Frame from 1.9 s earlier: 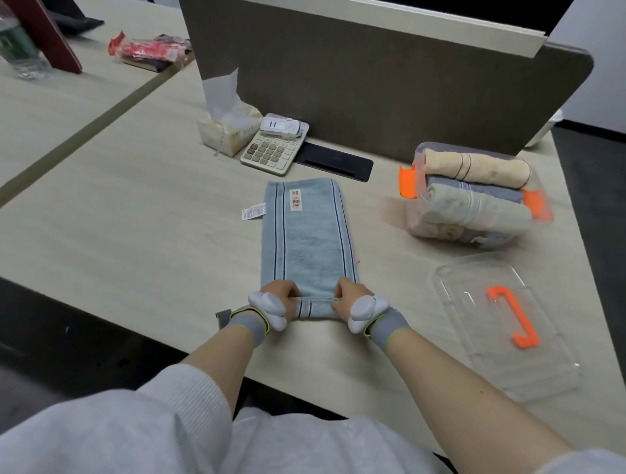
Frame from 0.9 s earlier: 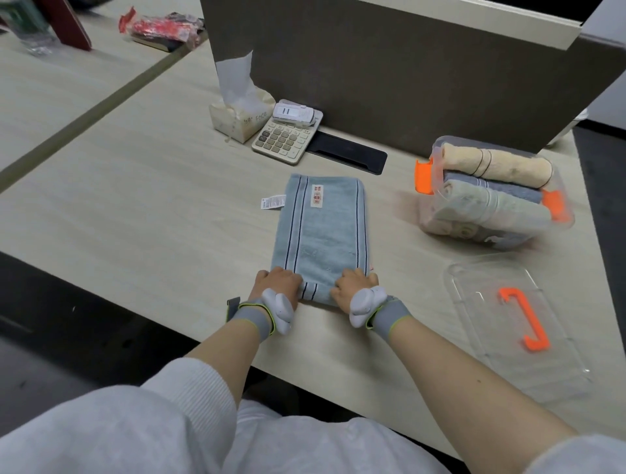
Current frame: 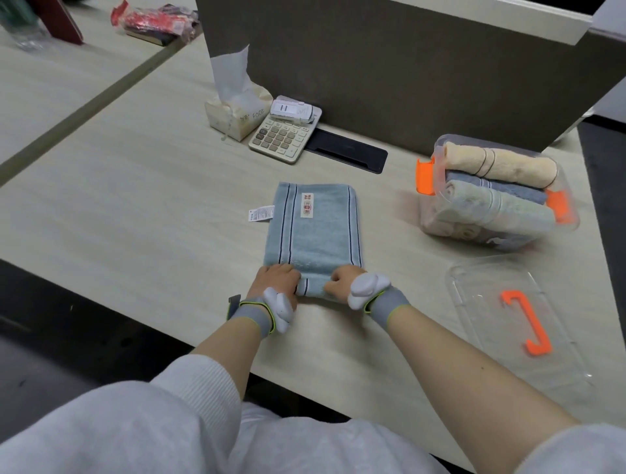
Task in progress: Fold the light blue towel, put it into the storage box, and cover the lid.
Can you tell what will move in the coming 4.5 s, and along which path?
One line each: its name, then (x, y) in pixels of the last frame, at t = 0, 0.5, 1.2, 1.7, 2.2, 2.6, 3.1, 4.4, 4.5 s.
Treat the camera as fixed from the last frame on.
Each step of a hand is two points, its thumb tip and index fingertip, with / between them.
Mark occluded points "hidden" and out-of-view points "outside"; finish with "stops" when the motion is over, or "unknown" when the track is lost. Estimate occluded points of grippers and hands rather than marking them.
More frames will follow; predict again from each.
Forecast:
light blue striped towel: (314, 241) (303, 241) (286, 235) (287, 226) (289, 222) (294, 214) (297, 213) (340, 181) (366, 169)
left hand: (290, 288)/(295, 276) (285, 285)/(294, 267) (264, 279)/(271, 266) (257, 263)/(267, 242) (258, 257)/(277, 230) (271, 232)/(282, 218) (278, 215)/(287, 211) (306, 178)/(319, 174) (330, 165)/(342, 162)
right hand: (330, 284)/(338, 293) (318, 277)/(323, 283) (304, 265)/(306, 270) (301, 247)/(301, 245) (304, 244)/(305, 230) (307, 241)/(308, 227) (316, 246)/(318, 220) (364, 197)/(360, 180) (392, 183)/(387, 164)

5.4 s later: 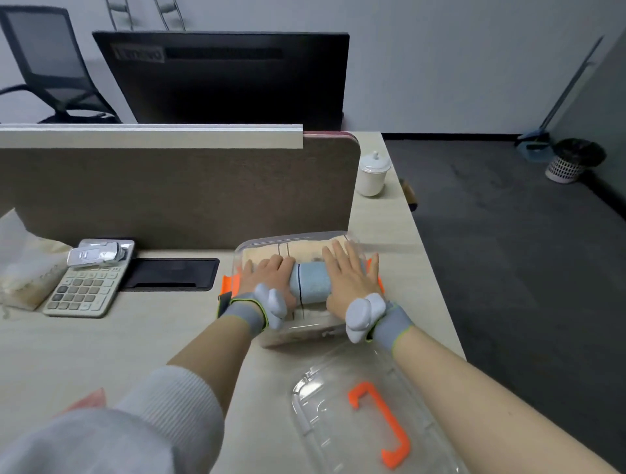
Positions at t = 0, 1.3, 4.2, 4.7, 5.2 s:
clear lid with orange handle: (376, 420) (376, 420) (294, 274) (302, 279) (303, 278)
left hand: (287, 292)/(294, 259) (277, 342)/(272, 345) (245, 287)/(240, 295) (242, 276)/(232, 271) (247, 276)/(235, 263)
right hand: (335, 288)/(324, 241) (376, 341)/(372, 305) (360, 286)/(359, 262) (356, 260)/(364, 250) (359, 261)/(358, 254)

